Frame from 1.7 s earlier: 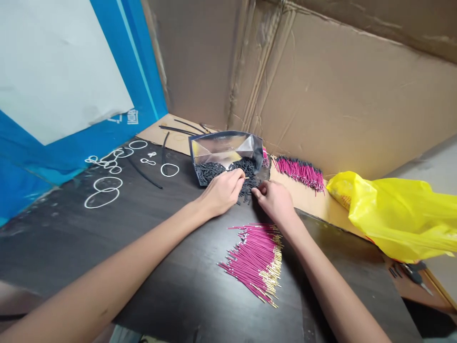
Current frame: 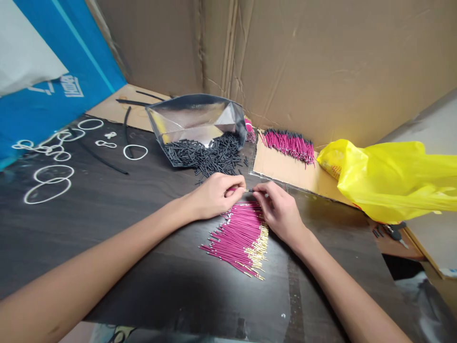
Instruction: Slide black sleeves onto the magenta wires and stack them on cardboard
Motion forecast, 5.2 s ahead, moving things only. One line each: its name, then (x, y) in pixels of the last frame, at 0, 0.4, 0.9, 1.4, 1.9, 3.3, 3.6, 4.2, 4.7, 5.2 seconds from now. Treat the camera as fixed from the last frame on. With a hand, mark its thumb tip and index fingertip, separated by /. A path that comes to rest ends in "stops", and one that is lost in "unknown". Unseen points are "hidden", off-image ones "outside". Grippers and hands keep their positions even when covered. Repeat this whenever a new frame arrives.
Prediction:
magenta wire: (233, 190) (232, 189) (229, 184) (229, 182) (227, 181) (231, 182) (234, 187) (246, 191) (287, 162) (307, 147)
short black sleeve: (251, 191) (251, 193) (248, 188) (247, 186) (246, 182) (249, 185) (247, 177) (249, 174) (284, 148) (306, 131)
left hand: (244, 191)/(241, 198) (246, 191)/(245, 199) (245, 188)/(239, 196) (245, 186)/(238, 194) (244, 185)/(237, 191) (248, 188)/(245, 192) (249, 183)/(244, 188) (254, 183)/(248, 185) (244, 177)/(247, 176) (240, 179)/(248, 181)
right hand: (257, 196)/(252, 195) (255, 197)/(253, 196) (256, 194)/(255, 190) (256, 196)/(250, 192) (255, 196)/(249, 187) (259, 194)/(255, 183) (264, 187)/(259, 185) (250, 195)/(247, 197) (283, 161)/(282, 171) (305, 138)/(306, 145)

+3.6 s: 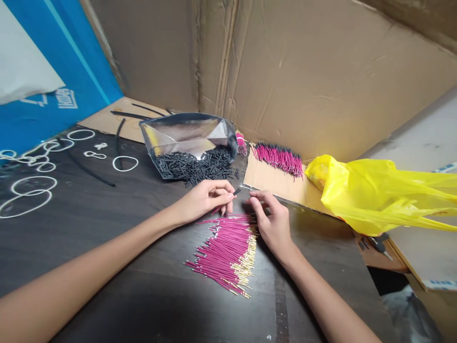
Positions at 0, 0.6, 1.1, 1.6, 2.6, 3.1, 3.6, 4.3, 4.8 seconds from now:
magenta wire: (224, 201) (236, 205) (276, 176) (296, 161) hidden hidden hidden hidden hidden
short black sleeve: (237, 191) (238, 188) (274, 162) (295, 147) hidden hidden hidden hidden hidden
pair of magenta wires: hidden hidden hidden hidden hidden (237, 216) (230, 218) (245, 211) (245, 209)
left hand: (239, 197)/(234, 201) (243, 198)/(238, 199) (235, 191)/(237, 190) (230, 193)/(239, 195) (214, 178)/(219, 182) (240, 219)/(239, 219) (239, 218)/(235, 222) (243, 210)/(238, 218) (244, 209)/(242, 216)
right hand: (253, 200)/(249, 198) (240, 209)/(236, 211) (272, 175)/(271, 185) (294, 153)/(295, 159) (249, 208)/(249, 211) (253, 219)/(252, 219) (252, 222)/(252, 224) (253, 211)/(251, 215) (254, 206)/(249, 208)

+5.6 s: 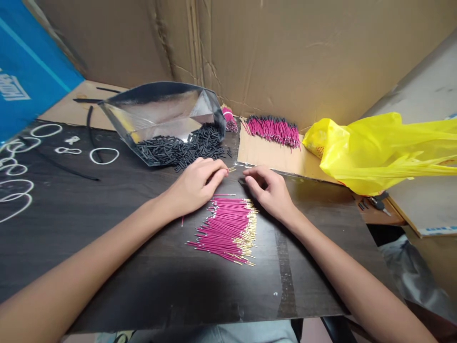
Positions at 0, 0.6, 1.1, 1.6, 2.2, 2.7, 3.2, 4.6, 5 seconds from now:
pair of magenta wires: (226, 171) (228, 178) (231, 179) (231, 178) (192, 162) (205, 173) (213, 182) (217, 185) (217, 185)
short black sleeve: (241, 180) (239, 179) (236, 179) (236, 177) hidden hidden hidden (232, 187) (231, 187)
left hand: (228, 173)/(228, 180) (230, 178)/(227, 187) (230, 180)/(230, 187) (231, 177)/(231, 184) (206, 155)/(205, 166) (217, 169)/(216, 180) (225, 182)/(218, 192) stops
right hand: (246, 180)/(242, 178) (243, 180)/(241, 184) (239, 181)/(240, 184) (240, 180)/(239, 183) (224, 167)/(224, 167) (242, 180)/(246, 184) (239, 185)/(239, 178) (239, 188)/(236, 184) (238, 188)/(235, 185)

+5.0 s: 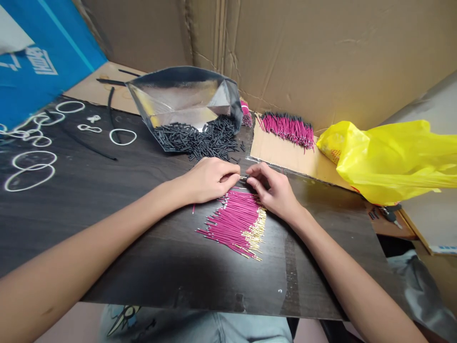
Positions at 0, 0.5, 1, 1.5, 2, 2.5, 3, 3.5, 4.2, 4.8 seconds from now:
pair of magenta wires: (229, 176) (233, 178) (235, 172) (234, 167) (234, 165) (234, 167) (235, 165) (235, 165) (233, 164) (292, 139)
short black sleeve: (243, 180) (245, 181) (248, 175) (244, 169) (244, 168) (245, 169) (245, 167) hidden hidden hidden
short black sleeve: (246, 176) (245, 176) (248, 171) (244, 163) (242, 160) (243, 162) (244, 161) (243, 160) hidden hidden
left hand: (238, 177)/(228, 185) (241, 179)/(234, 188) (243, 174)/(239, 184) (240, 165)/(236, 175) (240, 162)/(236, 174) (239, 165)/(236, 175) (240, 163)/(233, 174) (240, 162)/(235, 173) (242, 146)/(230, 154) (235, 149)/(239, 149)
right hand: (250, 181)/(247, 177) (248, 180)/(246, 178) (262, 170)/(258, 171) (254, 178)/(246, 178) (254, 177)/(248, 176) (255, 175)/(249, 177) (255, 175)/(250, 175) (261, 169)/(256, 170) (246, 172)/(243, 173) (290, 136)/(286, 140)

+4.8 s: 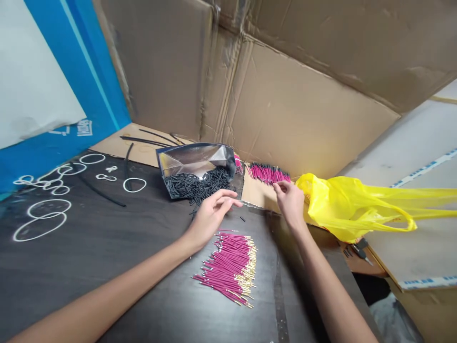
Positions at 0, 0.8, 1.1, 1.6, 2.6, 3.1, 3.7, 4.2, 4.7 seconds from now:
pair of magenta wires: (276, 188) (281, 177) hidden hidden hidden hidden hidden hidden hidden
magenta wire with black sleeve: hidden hidden hidden hidden (273, 165) (243, 212) (245, 214) (243, 214) (242, 207)
left hand: (235, 199)/(237, 198) (231, 211)/(239, 211) (237, 224)/(252, 224) (239, 219)/(252, 219) (234, 219)/(243, 221) (245, 218)/(237, 234) (244, 221)/(238, 238) (243, 218)/(235, 236) (242, 214)/(238, 231)
right hand: (275, 185)/(272, 187) (281, 169)/(278, 170) (394, 144)/(384, 139) (279, 168)/(276, 170) (270, 162)/(271, 170) (246, 203)/(245, 212) (250, 205)/(251, 201) (250, 205)/(253, 203) (245, 207)/(246, 201)

